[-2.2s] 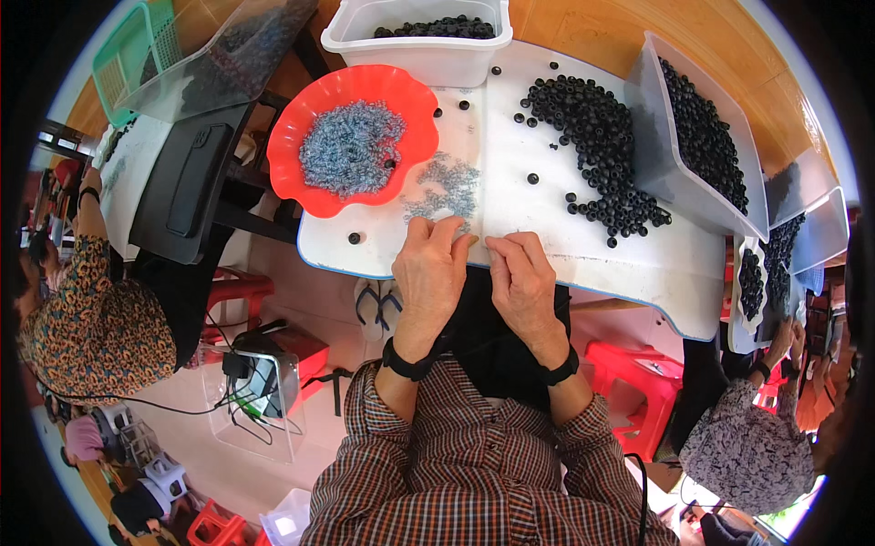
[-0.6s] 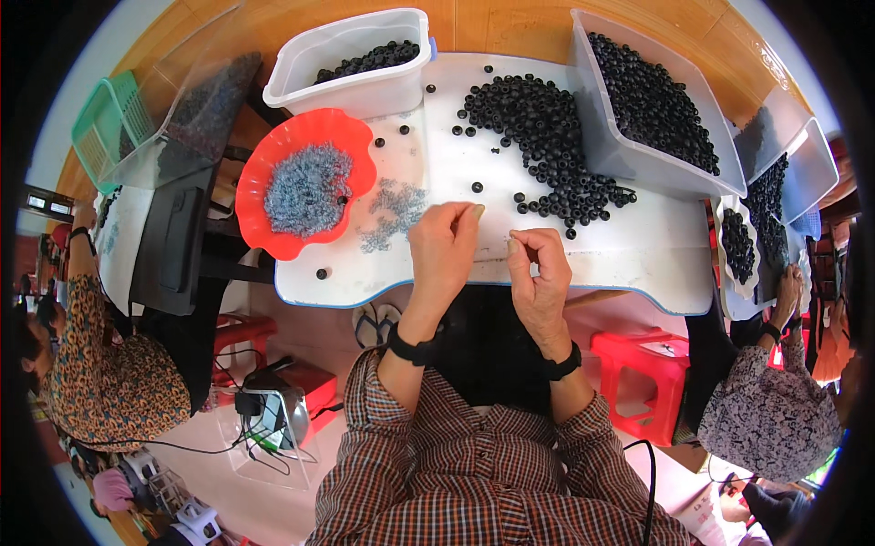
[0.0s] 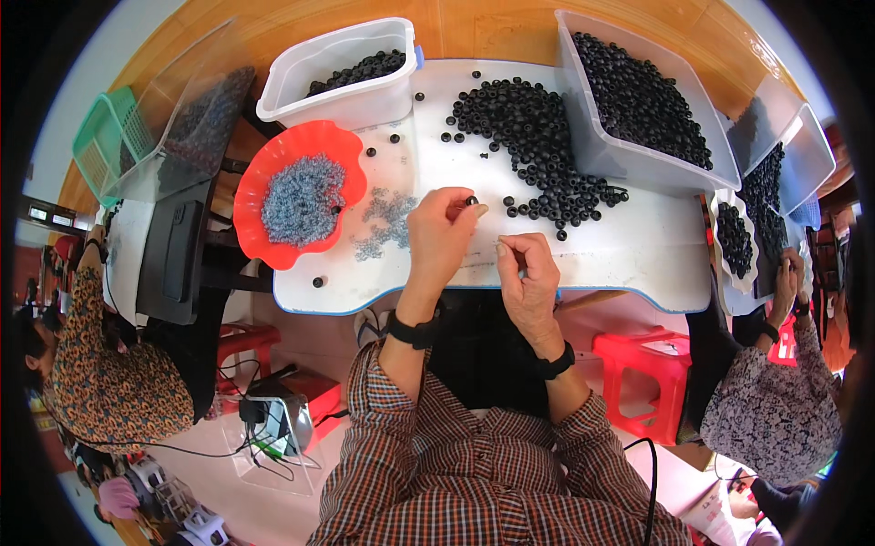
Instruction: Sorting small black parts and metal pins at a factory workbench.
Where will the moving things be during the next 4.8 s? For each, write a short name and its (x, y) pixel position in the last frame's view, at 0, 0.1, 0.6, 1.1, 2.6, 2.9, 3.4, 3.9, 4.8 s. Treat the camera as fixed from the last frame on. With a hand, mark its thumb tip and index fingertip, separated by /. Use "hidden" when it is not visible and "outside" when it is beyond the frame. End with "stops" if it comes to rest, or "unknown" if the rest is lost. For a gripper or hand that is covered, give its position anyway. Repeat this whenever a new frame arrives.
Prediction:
round black plastic cap: (472, 201) (473, 212) (473, 250) (478, 255) (463, 255) (464, 254) (467, 253) (471, 260) (462, 258)
small black plastic plug: (484, 156) (484, 156) (484, 156) (484, 156) hidden hidden (475, 237) (476, 243) (483, 252)
tiny metal spring: (498, 239) (497, 240) (503, 245) (485, 252) hidden hidden hidden hidden hidden
left hand: (478, 212)/(467, 197) (479, 223)/(473, 206) (462, 252)/(472, 232) (463, 253)/(475, 240) (453, 253)/(469, 238) (454, 252)/(470, 237) (458, 252)/(470, 230) (461, 258)/(474, 238) (451, 255)/(468, 239)
right hand: (504, 249)/(508, 241) (505, 250)/(508, 242) (510, 255)/(510, 247) (495, 261)/(494, 250) (502, 178)/(481, 153) (509, 180)/(493, 165) (487, 238)/(481, 213) (488, 244)/(485, 222) (489, 259)/(490, 247)

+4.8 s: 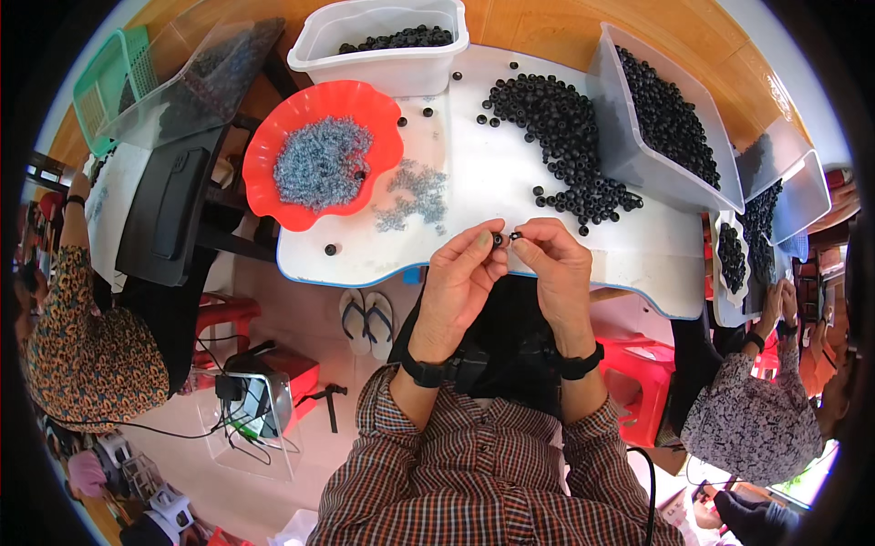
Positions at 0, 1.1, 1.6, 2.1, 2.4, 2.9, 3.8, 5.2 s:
round black plastic cap: (496, 239) (496, 243) (498, 245) (499, 247) (499, 247) (493, 240) (481, 226) hidden
left hand: (482, 236)/(499, 222) (482, 238)/(499, 225) (485, 239)/(498, 230) (486, 240)/(501, 234) (489, 241)/(497, 231) (500, 252)/(497, 235) (464, 218)/(482, 210) (436, 238)/(426, 229)
right hand: (518, 244)/(521, 233) (509, 250)/(511, 237) (512, 251)/(511, 239) (511, 253)/(511, 243) (509, 254)/(510, 245) (508, 260)/(507, 250) (520, 244)/(520, 234) unknown

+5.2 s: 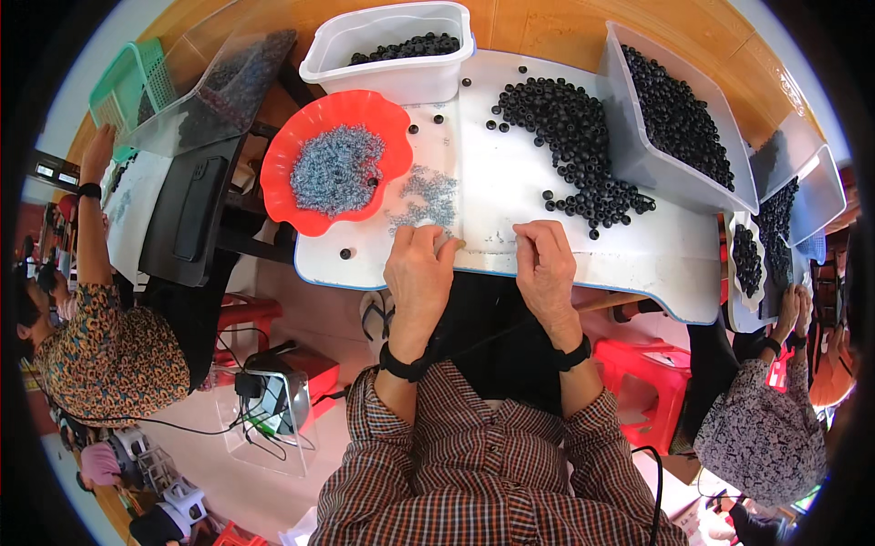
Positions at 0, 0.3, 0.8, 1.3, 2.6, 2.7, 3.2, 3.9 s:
tiny metal spring: hidden hidden hidden (490, 241) (515, 247) stops
left hand: (448, 242)/(438, 233) (450, 241)/(441, 231) (447, 231)/(439, 222) (465, 238)/(480, 242) (507, 248)/(510, 245) (505, 246)/(508, 247) (503, 246)/(508, 245) (495, 229)/(505, 239)

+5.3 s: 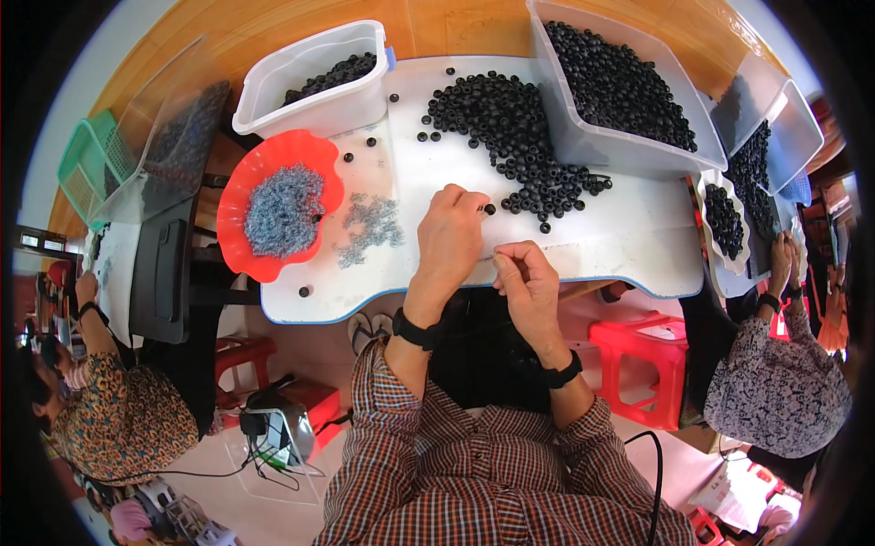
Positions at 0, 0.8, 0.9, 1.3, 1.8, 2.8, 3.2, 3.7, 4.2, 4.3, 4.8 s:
round black plastic cap: (489, 209) (477, 256) (476, 256) (471, 265) (458, 257) (459, 257) (458, 257) (458, 257) (445, 254) (447, 254) (455, 258)
small black plastic plug: hidden hidden hidden hidden hidden (493, 158) (485, 172) (480, 197) (474, 226) (472, 240) (472, 253)
left hand: (477, 213)/(483, 199) (464, 255)/(479, 239) (464, 256)/(477, 240) (464, 265)/(472, 251) (448, 255)/(459, 244) (451, 257)/(461, 245) (449, 255)/(460, 244) (449, 256)/(460, 243) (437, 254)/(449, 236) (437, 254)/(450, 237) (443, 257)/(459, 244)
right hand: (499, 259)/(500, 255) (495, 260)/(494, 253) (494, 260)/(492, 253) (485, 265)/(485, 264) (488, 235)/(489, 228) (496, 166)/(502, 160) (495, 176)/(497, 171) (496, 178)/(492, 173) (478, 232)/(475, 219) (475, 247)/(469, 231) (478, 261)/(473, 246)

